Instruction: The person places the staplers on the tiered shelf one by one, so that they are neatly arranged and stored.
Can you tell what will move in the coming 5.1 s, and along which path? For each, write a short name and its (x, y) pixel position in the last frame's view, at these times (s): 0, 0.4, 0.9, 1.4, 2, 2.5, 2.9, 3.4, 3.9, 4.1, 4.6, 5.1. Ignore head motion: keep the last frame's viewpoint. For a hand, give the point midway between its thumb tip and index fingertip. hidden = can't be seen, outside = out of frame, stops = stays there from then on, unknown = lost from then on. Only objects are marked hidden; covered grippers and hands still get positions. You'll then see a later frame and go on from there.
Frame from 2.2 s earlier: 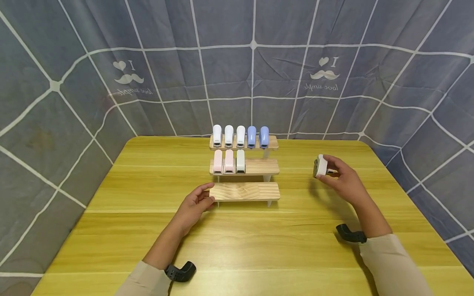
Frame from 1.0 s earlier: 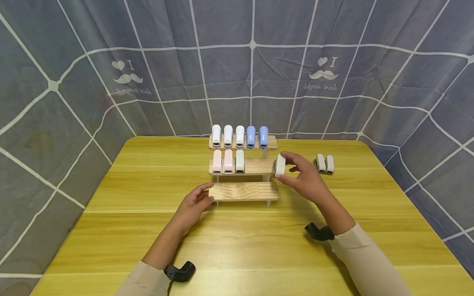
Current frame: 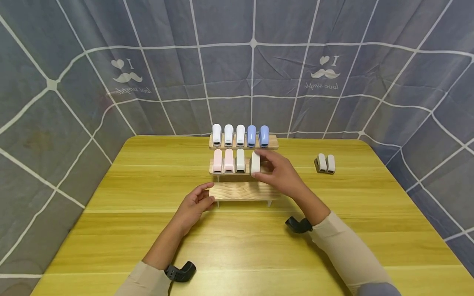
right hand: (252, 163) (249, 161) (248, 161) (247, 161) (248, 160) (248, 160) (249, 160) (253, 161) (282, 161) (297, 159) (328, 156) (331, 158)

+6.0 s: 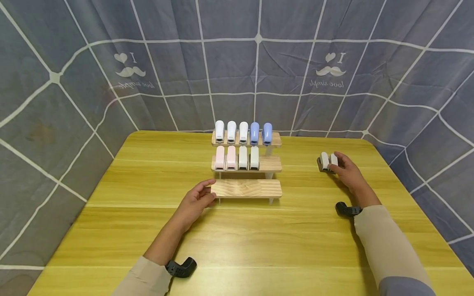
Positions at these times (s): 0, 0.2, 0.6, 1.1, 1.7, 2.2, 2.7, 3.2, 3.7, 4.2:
small off-white stapler: (333, 162) (334, 162) (335, 164) (334, 165) (335, 167) (336, 168) (330, 160) (308, 154) (283, 158) (273, 160)
right hand: (331, 158) (331, 158) (331, 161) (332, 164) (333, 165) (335, 165) (328, 158) (305, 152) (280, 157) (268, 160)

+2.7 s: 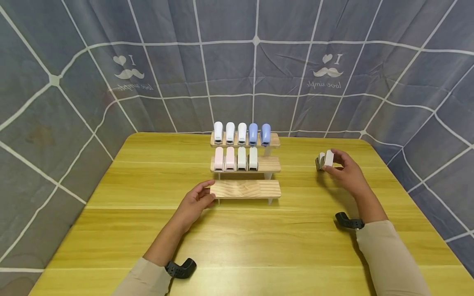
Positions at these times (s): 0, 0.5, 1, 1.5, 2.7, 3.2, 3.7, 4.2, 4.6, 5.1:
small off-white stapler: (328, 160) (306, 154) (282, 158) (271, 160) (264, 160) stops
right hand: (326, 158) (303, 152) (278, 157) (267, 160) (260, 160) (260, 160) (260, 159) (261, 159) (266, 159) (284, 160)

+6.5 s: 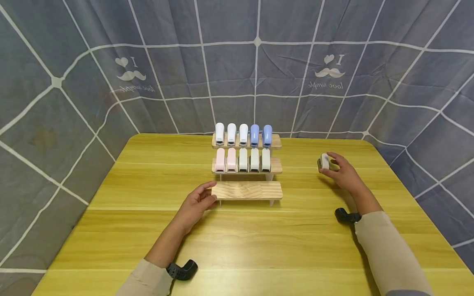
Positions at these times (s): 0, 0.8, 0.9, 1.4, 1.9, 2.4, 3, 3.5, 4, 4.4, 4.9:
small off-white stapler: (324, 162) (324, 162) (324, 162) (324, 163) (324, 163) (323, 163) (316, 161) (307, 160) (298, 159) (290, 158) (280, 160)
right hand: (322, 161) (323, 160) (323, 160) (322, 162) (322, 162) (321, 163) (314, 161) (305, 159) (294, 159) (286, 159) (276, 160)

